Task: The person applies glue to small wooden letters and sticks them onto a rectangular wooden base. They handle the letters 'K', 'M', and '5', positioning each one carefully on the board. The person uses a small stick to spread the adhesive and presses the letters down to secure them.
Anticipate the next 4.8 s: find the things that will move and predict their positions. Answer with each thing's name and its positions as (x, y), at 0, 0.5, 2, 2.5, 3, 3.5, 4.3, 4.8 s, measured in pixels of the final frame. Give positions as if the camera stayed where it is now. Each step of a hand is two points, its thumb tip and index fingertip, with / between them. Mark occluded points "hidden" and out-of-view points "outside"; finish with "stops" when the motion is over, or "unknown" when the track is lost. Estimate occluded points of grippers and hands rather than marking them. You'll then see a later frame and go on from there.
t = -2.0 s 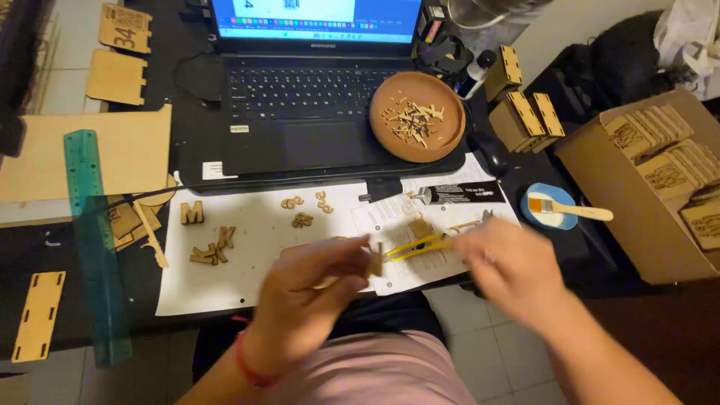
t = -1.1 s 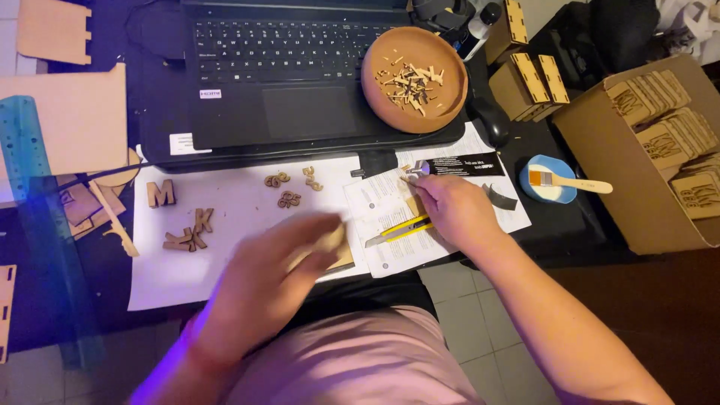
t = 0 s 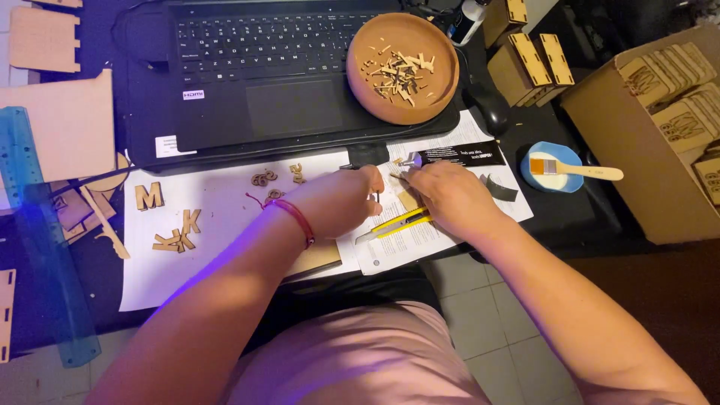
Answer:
wooden letter K: (376, 197) (376, 197) (447, 233) (447, 236) (450, 240) (455, 245) (459, 242) (470, 248)
small wooden glue stick: (397, 177) (401, 182) (463, 218) (468, 229) (471, 227) (475, 234) (472, 251) (478, 265)
left hand: (376, 206)/(372, 189) (378, 208)/(373, 190) (430, 247)/(442, 204) (431, 252)/(444, 214) (437, 259)/(448, 216) (440, 263)/(455, 219) (449, 266)/(456, 222) (458, 272)/(461, 230)
right hand: (417, 186)/(409, 181) (417, 183)/(412, 185) (486, 224)/(480, 216) (493, 240)/(490, 229) (496, 241)/(492, 230) (502, 241)/(498, 232) (493, 260)/(493, 247) (505, 267)/(496, 259)

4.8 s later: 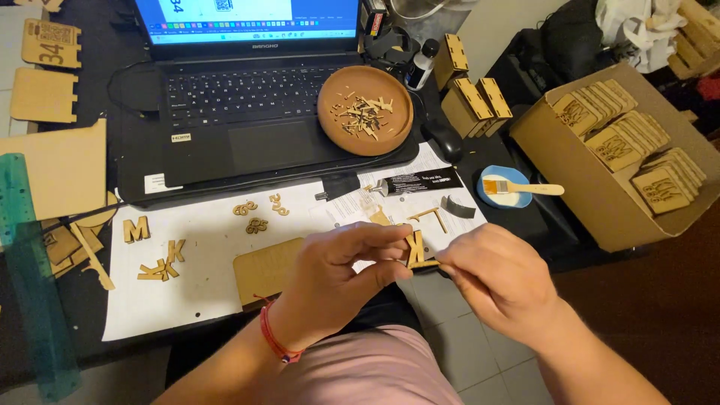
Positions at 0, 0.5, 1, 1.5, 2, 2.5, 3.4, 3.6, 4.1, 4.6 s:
wooden letter K: (415, 249) (419, 255) (420, 259) (421, 263) (423, 269) (421, 272) (427, 280) (426, 281) (417, 277) (413, 278)
small wooden glue stick: (425, 264) (432, 271) (452, 266) (463, 277) (441, 286) (435, 285) (436, 285) (441, 270) (432, 288) (429, 293)
left hand: (407, 270)/(407, 234) (409, 274)/(410, 242) (407, 276)/(415, 242) (405, 279)/(407, 255) (408, 288)/(413, 254) (406, 292)/(414, 257) (413, 294)/(423, 260) (410, 297)/(420, 262) (404, 292)/(413, 257) (401, 293)/(409, 254)
right hand: (447, 264)/(440, 258) (458, 273)/(448, 265) (475, 265)/(465, 261) (489, 275)/(477, 266) (474, 291)/(454, 272) (472, 295)/(450, 274) (462, 293)/(452, 277) (467, 274)/(458, 261) (454, 297)/(449, 284) (457, 291)/(442, 283)

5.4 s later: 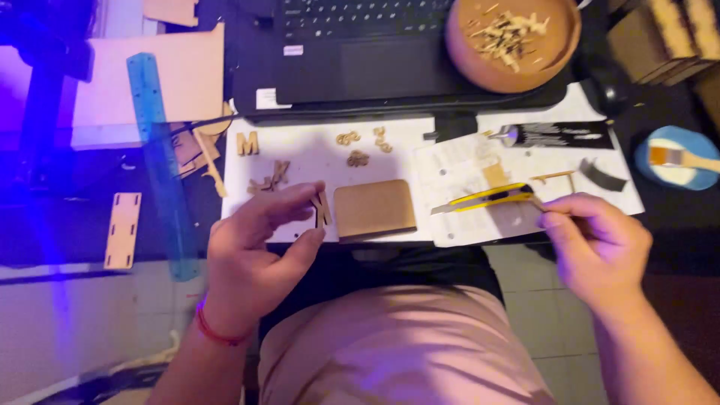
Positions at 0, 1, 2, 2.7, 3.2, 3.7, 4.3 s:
wooden letter K: (322, 208) (363, 197) (357, 181) (354, 178) (358, 181) hidden hidden
small wooden glue stick: (537, 204) (380, 228) (377, 238) (380, 256) (379, 247) (377, 247) (373, 247)
left hand: (318, 229)/(309, 190) (369, 207)/(362, 184) (350, 186)/(354, 181) (348, 182)/(352, 182) (358, 184)/(354, 181) (370, 176)/(361, 175) (370, 179)/(345, 191)
right hand: (547, 214)/(553, 209) (395, 213)/(388, 218) (393, 226)/(389, 231) (377, 259)/(396, 242) (386, 244)/(396, 236) (384, 247)/(392, 255) (376, 241)/(389, 241)

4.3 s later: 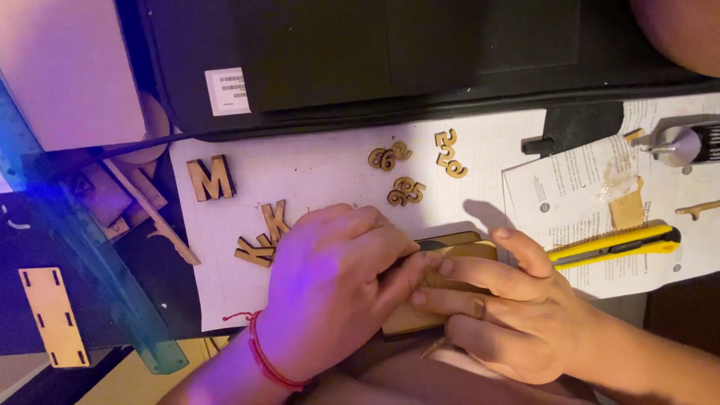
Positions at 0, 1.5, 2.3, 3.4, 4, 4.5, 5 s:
small wooden glue stick: (434, 347) outside (647, 203) outside (686, 203) (641, 180) (637, 190)
left hand: (434, 251)/(391, 270) (439, 279)/(440, 260) (417, 279)/(421, 263) (372, 280)/(373, 267) (372, 291)/(372, 269) (372, 298)/(374, 279) (365, 293)/(366, 274)
right hand: (439, 342)/(455, 330) outside (670, 230)/(663, 222) outside outside/(703, 224) (660, 204)/(653, 191) (661, 215)/(656, 201)

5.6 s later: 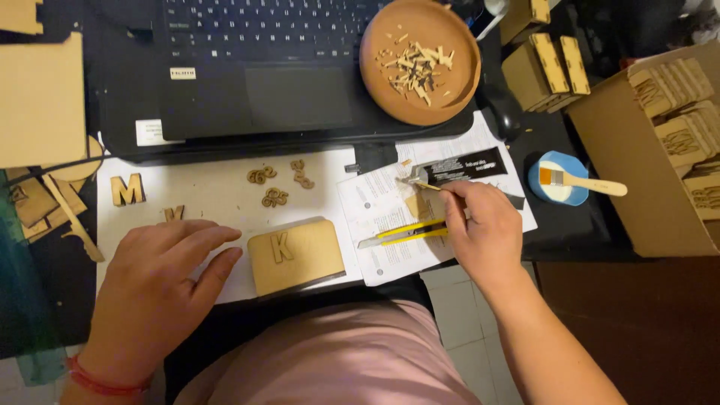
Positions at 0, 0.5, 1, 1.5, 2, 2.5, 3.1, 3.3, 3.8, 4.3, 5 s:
wooden letter M: (127, 189) (127, 189) (127, 189) (123, 194) (119, 191) (143, 258) (350, 310) (373, 328) (384, 311) (377, 321) (374, 317)
small wooden glue stick: (426, 186) (520, 145) (469, 177) (464, 199) (444, 222) (438, 226) (431, 283) (425, 329) (450, 324) (410, 302) (402, 298)
left hand: (233, 254)/(235, 237) (240, 246)/(239, 232) (98, 224)/(100, 235) (125, 217)/(113, 192) (125, 212)/(129, 181) (129, 281)/(145, 228) (353, 341)/(341, 263) (382, 343)/(397, 277) (378, 351)/(378, 288) (371, 352)/(365, 306) (369, 343)/(364, 302)
right hand: (448, 195)/(447, 190) (551, 151)/(544, 156) (478, 190)/(470, 194) (467, 212)/(469, 214) (450, 230)/(447, 224) (445, 237)/(440, 233) (430, 302)/(429, 292) (440, 325)/(435, 310) (453, 328)/(454, 304) (441, 309)/(437, 303) (428, 311)/(421, 301)

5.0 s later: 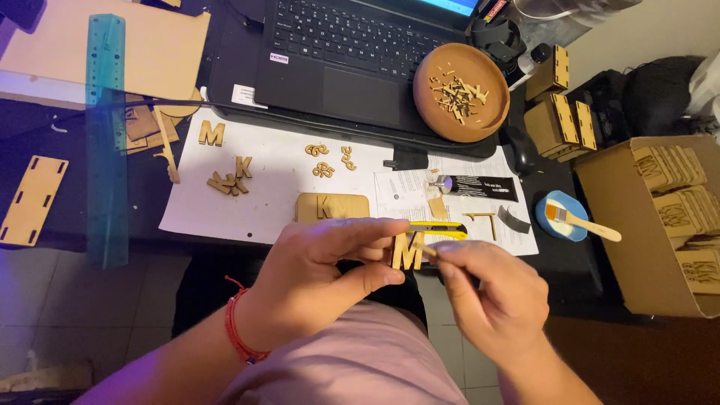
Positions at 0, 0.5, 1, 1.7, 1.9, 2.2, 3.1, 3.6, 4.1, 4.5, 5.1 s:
wooden letter M: (407, 251) (408, 252) (412, 257) (411, 258) (414, 259) (417, 260) (423, 272) (423, 270) (419, 262) stops
small wooden glue stick: (428, 250) (435, 247) (440, 244) (446, 263) (436, 264) (437, 266) (449, 258) (441, 272) (449, 267) (437, 269) (426, 270)
left hand: (398, 273)/(408, 227) (396, 275)/(408, 225) (397, 280)/(411, 232) (397, 281)/(409, 234) (400, 279)/(413, 235) (402, 284)/(415, 236) (409, 297)/(423, 245) (412, 295)/(417, 246) (413, 288)/(410, 246) (411, 286)/(409, 245) (404, 283)/(406, 241)
right hand: (447, 262)/(443, 254) (456, 256)/(450, 251) (462, 258)/(454, 255) (472, 263)/(464, 262) (462, 266)/(454, 267) (464, 267)/(456, 268) (457, 264)/(458, 257) (447, 282)/(450, 273) (461, 280)/(462, 276) (450, 280)/(445, 277) (446, 281)/(439, 277)

